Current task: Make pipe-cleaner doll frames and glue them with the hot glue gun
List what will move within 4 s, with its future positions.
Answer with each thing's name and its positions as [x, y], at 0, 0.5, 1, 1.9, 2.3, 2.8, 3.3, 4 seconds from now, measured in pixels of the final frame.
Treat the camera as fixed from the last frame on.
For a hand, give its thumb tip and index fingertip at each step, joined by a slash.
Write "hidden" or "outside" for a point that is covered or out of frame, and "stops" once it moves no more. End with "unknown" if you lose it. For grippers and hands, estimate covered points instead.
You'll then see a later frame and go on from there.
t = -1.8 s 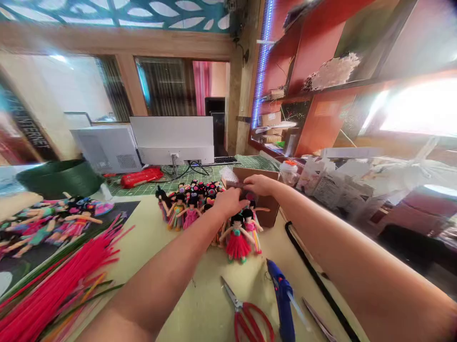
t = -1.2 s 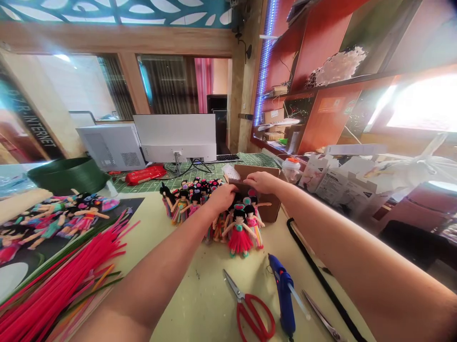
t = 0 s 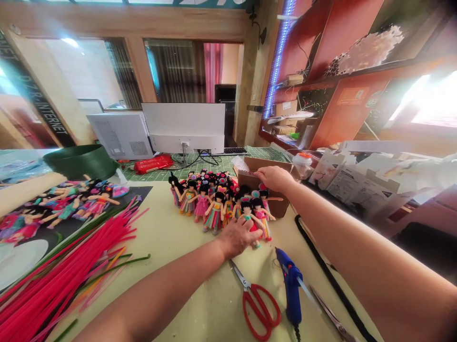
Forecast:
red-handled scissors: [253, 298] [253, 298] [253, 298] [253, 298] [253, 298] [246, 295] [248, 288] outside
left hand: [254, 238]/[262, 233] [255, 232]/[259, 224] [246, 239]/[249, 224] [210, 235]/[211, 228] [196, 265]/[194, 272] outside outside [163, 325]/[162, 325]
right hand: [256, 173]/[259, 178] [254, 171]/[258, 177] [255, 171]/[258, 165] outside/[249, 328] outside/[227, 337] [249, 316]/[248, 305] [251, 296]/[248, 276] outside

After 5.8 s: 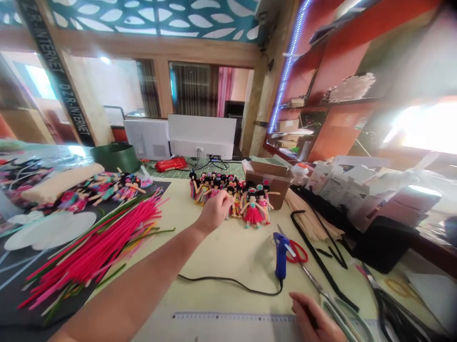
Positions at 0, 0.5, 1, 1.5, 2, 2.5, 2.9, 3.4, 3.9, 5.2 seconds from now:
long bent black pipe cleaner: [316, 256] [316, 256] [316, 256] [316, 256] [309, 243] [318, 233] [326, 217] [313, 205] hidden hidden
left hand: [232, 199]/[228, 206] [273, 158]/[269, 161] [276, 167]/[273, 167] [253, 238]/[251, 242] [249, 266]/[249, 269] [248, 265]/[248, 268] stops

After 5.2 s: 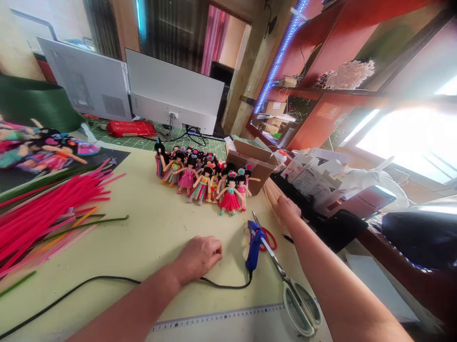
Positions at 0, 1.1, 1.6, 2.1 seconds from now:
small bunch of beige pipe cleaners: [275, 198] hidden [277, 206] [286, 209]

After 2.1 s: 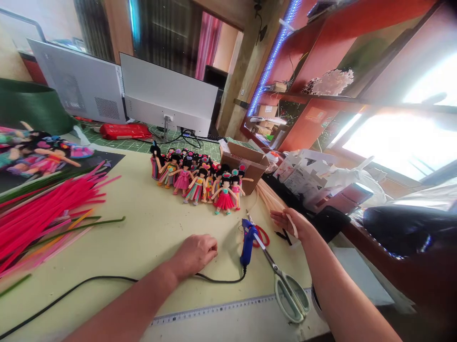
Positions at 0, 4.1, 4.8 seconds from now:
pink thermos bottle: [346, 199] hidden outside
small bunch of beige pipe cleaners: [277, 207] [185, 282] [185, 282]

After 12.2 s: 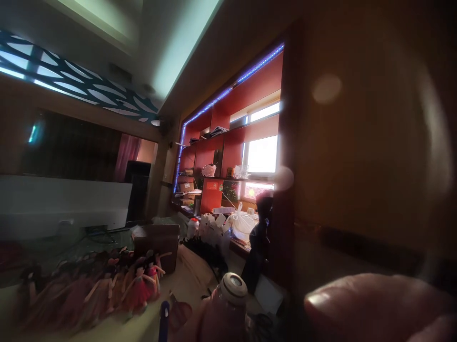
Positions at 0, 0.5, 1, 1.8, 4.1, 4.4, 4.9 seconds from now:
pink thermos bottle: hidden hidden [246, 335] [252, 320] [222, 243] [222, 243] hidden
pink thermos cup lid: hidden hidden hidden [257, 294] [226, 228] [226, 228] hidden

